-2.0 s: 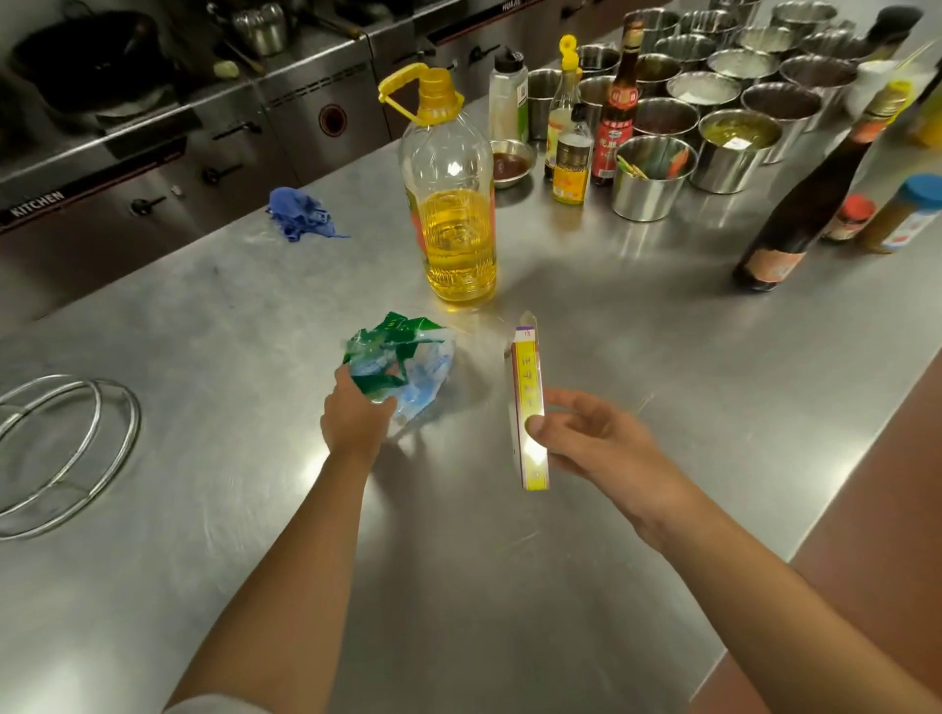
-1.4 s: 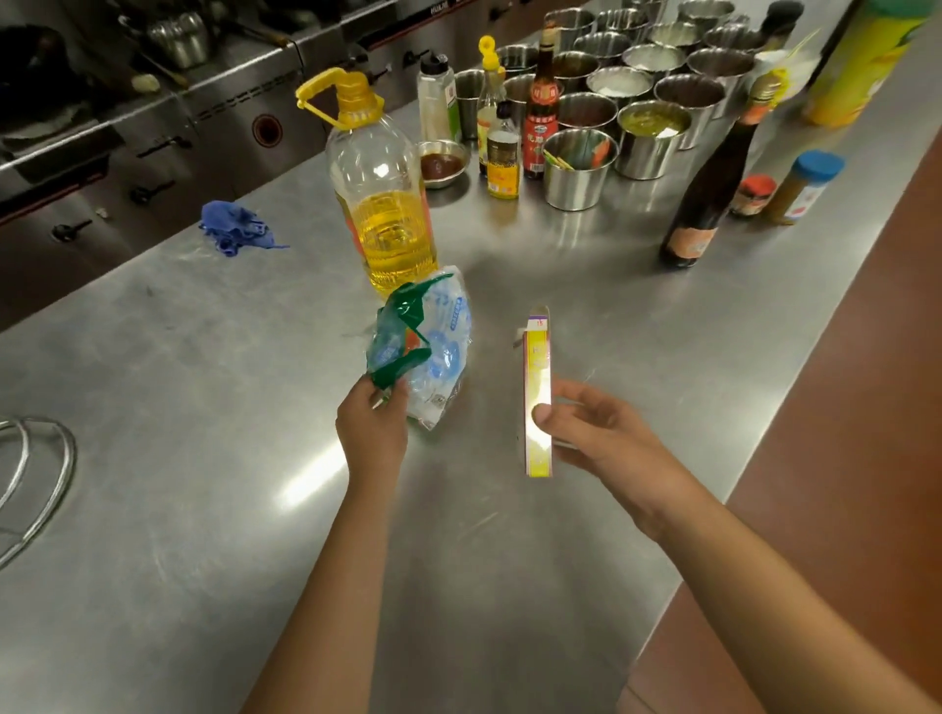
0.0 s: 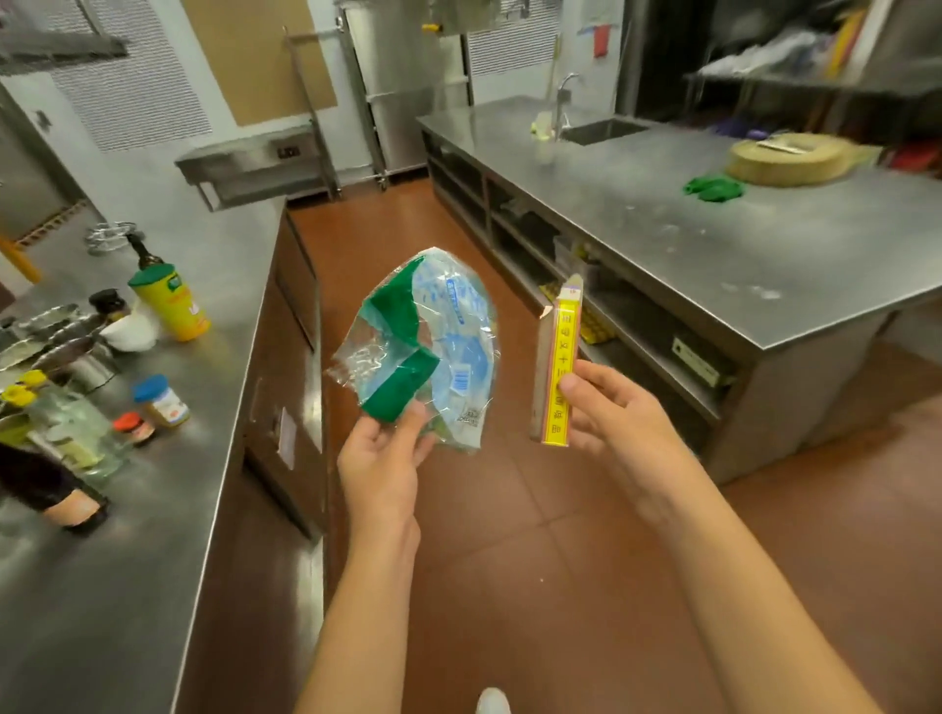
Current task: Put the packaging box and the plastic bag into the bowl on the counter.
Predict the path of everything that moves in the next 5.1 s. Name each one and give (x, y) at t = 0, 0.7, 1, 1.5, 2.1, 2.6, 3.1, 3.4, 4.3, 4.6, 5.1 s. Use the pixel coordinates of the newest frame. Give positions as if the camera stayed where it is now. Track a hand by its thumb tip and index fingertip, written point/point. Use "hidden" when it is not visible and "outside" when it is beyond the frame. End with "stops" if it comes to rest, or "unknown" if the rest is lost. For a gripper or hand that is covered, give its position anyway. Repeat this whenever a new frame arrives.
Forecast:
green and clear plastic bag: (422, 347) (723, 221) (836, 241) outside outside outside outside outside outside outside outside
slim yellow packaging box: (558, 365) (849, 295) outside outside outside outside outside outside outside outside outside
left hand: (419, 404)/(409, 389) (695, 262)/(695, 254) (795, 278)/(799, 268) outside outside outside outside outside outside outside outside
right hand: (558, 378)/(558, 360) (841, 275)/(847, 275) outside outside outside outside outside outside outside outside outside

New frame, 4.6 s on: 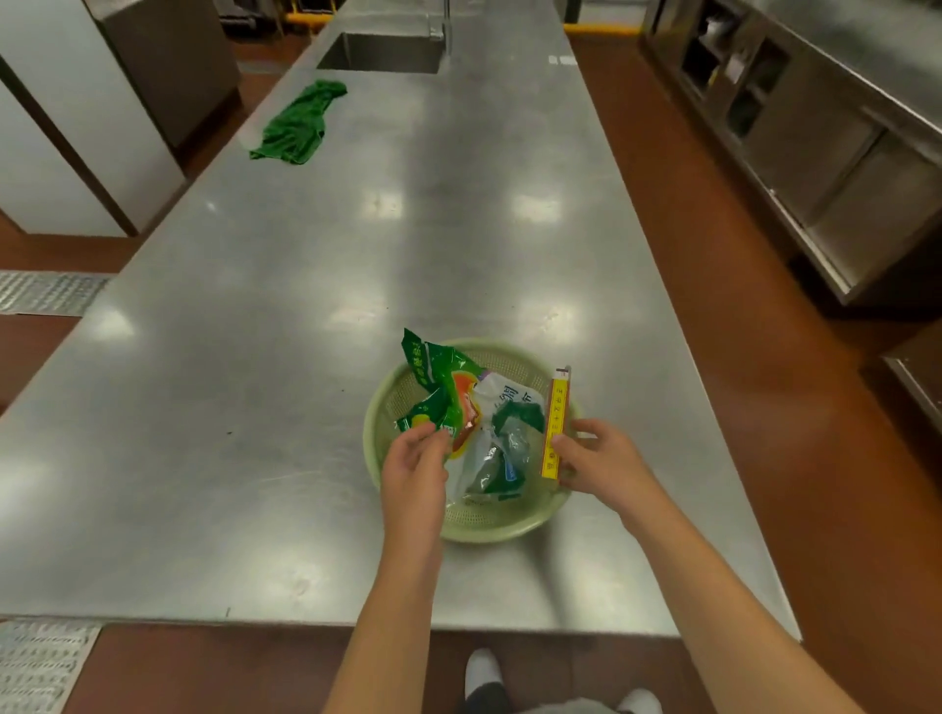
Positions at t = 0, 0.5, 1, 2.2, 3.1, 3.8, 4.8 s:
slim yellow packaging box: (556, 424) (530, 457) (530, 457) hidden hidden hidden hidden
left hand: (447, 432)/(440, 420) (445, 422)/(454, 408) (522, 384)/(544, 376) unknown
right hand: (550, 438)/(565, 426) (554, 438)/(565, 425) (681, 389)/(633, 391) unknown

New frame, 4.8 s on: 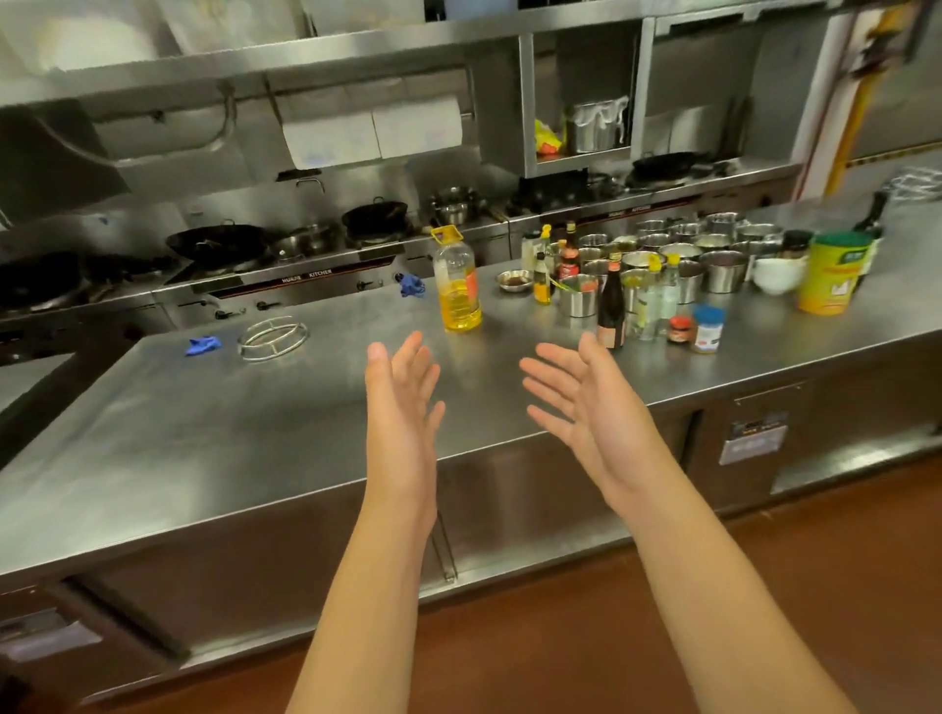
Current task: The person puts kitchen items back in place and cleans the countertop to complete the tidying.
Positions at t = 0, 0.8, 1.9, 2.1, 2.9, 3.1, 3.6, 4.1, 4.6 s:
left hand: (380, 346)/(425, 327) (537, 326)/(578, 328) outside outside outside outside outside outside outside
right hand: (579, 336)/(534, 343) (689, 353)/(656, 356) outside outside outside outside outside outside outside

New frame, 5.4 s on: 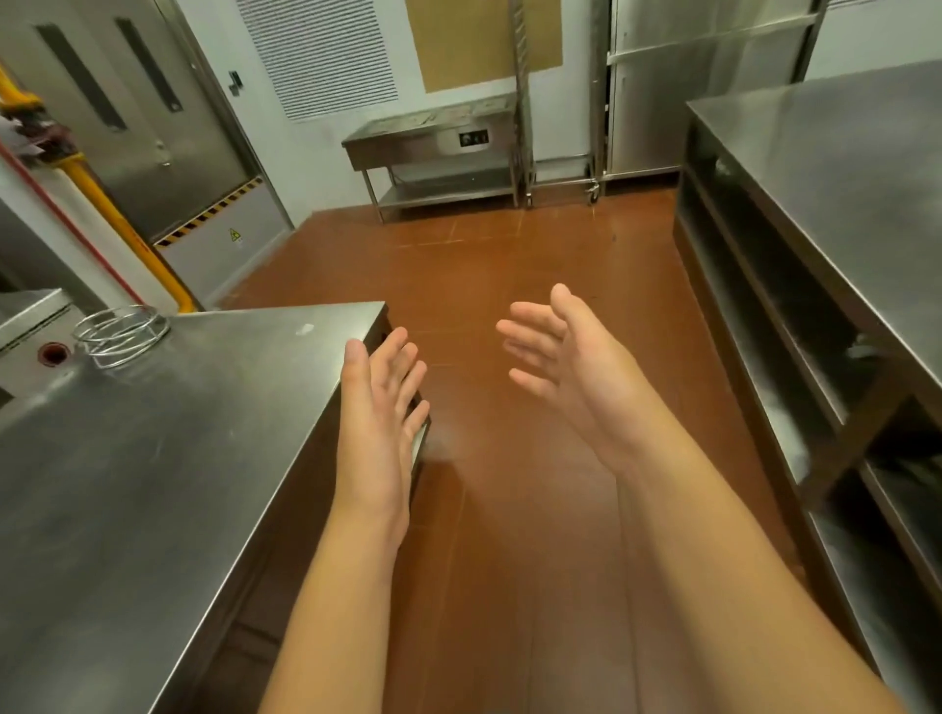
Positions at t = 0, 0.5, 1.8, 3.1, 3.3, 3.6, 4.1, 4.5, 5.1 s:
left hand: (357, 341)/(411, 320) (429, 246)/(463, 245) (461, 74)/(474, 79) (337, 102)/(340, 110) (318, 116)/(320, 123) (288, 131)/(288, 140) (234, 136)/(234, 143) (187, 147)/(186, 157) (127, 166)/(122, 177)
right hand: (551, 289)/(511, 301) (545, 237)/(520, 252) (505, 82)/(494, 94) (368, 93)/(360, 103) (348, 112)/(340, 124) (316, 129)/(310, 141) (260, 131)/(255, 143) (211, 147)/(206, 159) (143, 167)/(139, 180)

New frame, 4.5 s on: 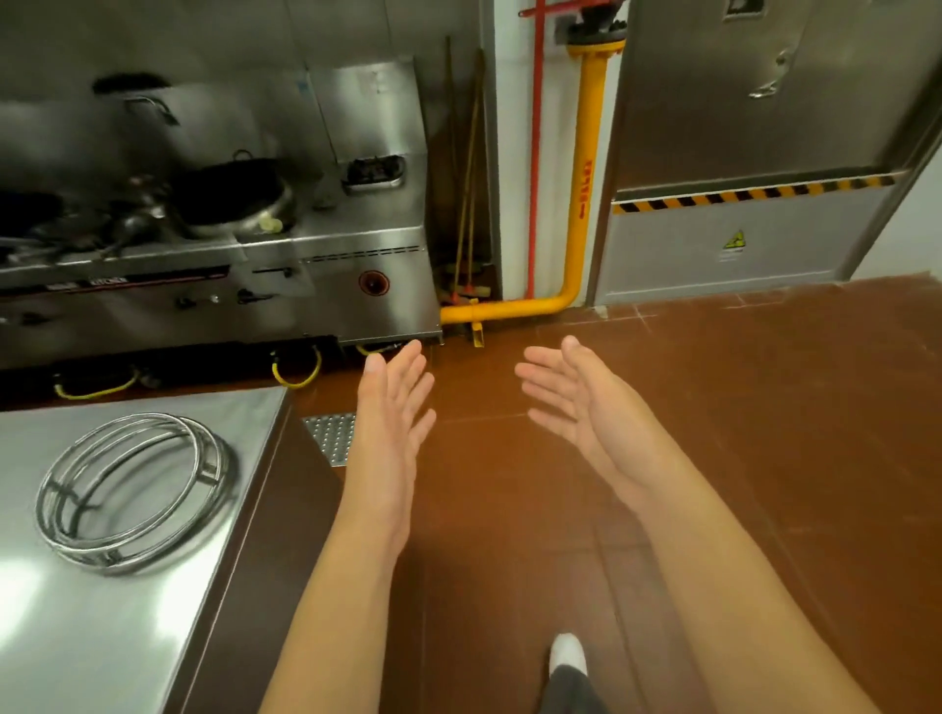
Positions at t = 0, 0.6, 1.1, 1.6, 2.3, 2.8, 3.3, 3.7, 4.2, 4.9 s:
left hand: (380, 345)/(419, 331) (309, 234)/(328, 237) (306, 147)/(326, 160) (218, 175)/(235, 183) (97, 186)/(102, 201) outside outside outside outside outside
right hand: (563, 335)/(527, 343) (427, 222)/(406, 242) (389, 148)/(379, 162) (299, 162)/(290, 177) (154, 177)/(147, 190) (34, 188)/(28, 205) outside outside outside outside

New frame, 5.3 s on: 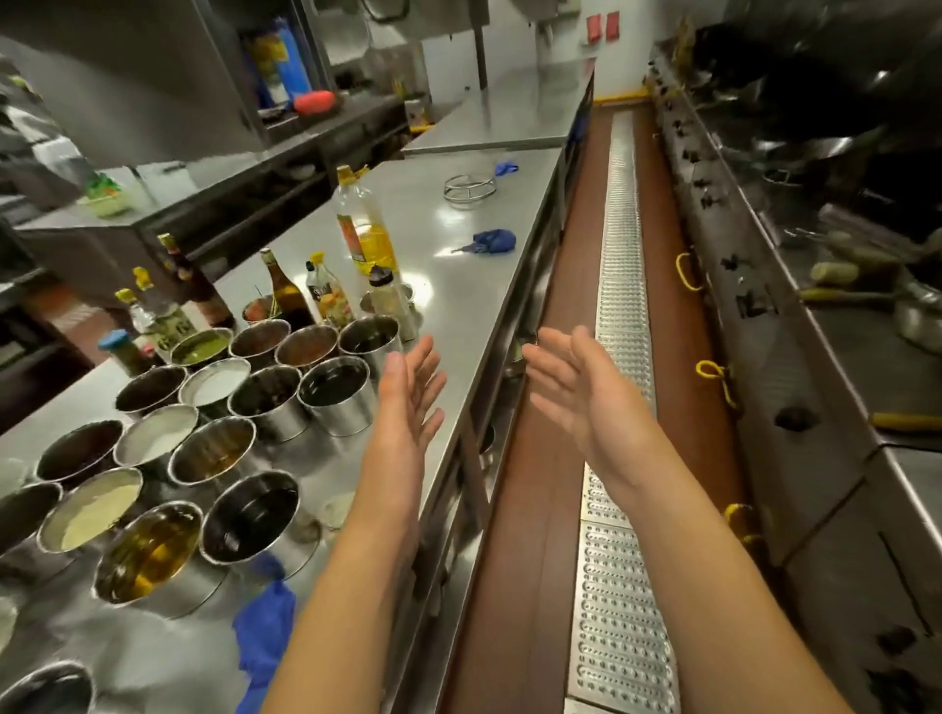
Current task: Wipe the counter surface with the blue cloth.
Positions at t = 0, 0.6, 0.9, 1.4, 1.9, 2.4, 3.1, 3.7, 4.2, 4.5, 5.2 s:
left hand: (394, 351)/(430, 330) (452, 220)/(476, 225) (461, 189)/(483, 195) (476, 158)/(488, 164) (523, 120)/(529, 128) (523, 103)/(532, 112) (523, 90)/(523, 100) (549, 79)/(546, 88) (526, 83)/(529, 87) (505, 96)/(506, 102) (506, 128)/(506, 133)
right hand: (575, 327)/(537, 327) (554, 223)/(539, 234) (547, 197)/(537, 209) (550, 156)/(538, 169) (579, 116)/(564, 132) (571, 106)/(563, 117) (565, 91)/(557, 97) (581, 78)/(571, 89) (559, 80)/(552, 85) (529, 92)/(523, 98) (519, 134)/(520, 142)

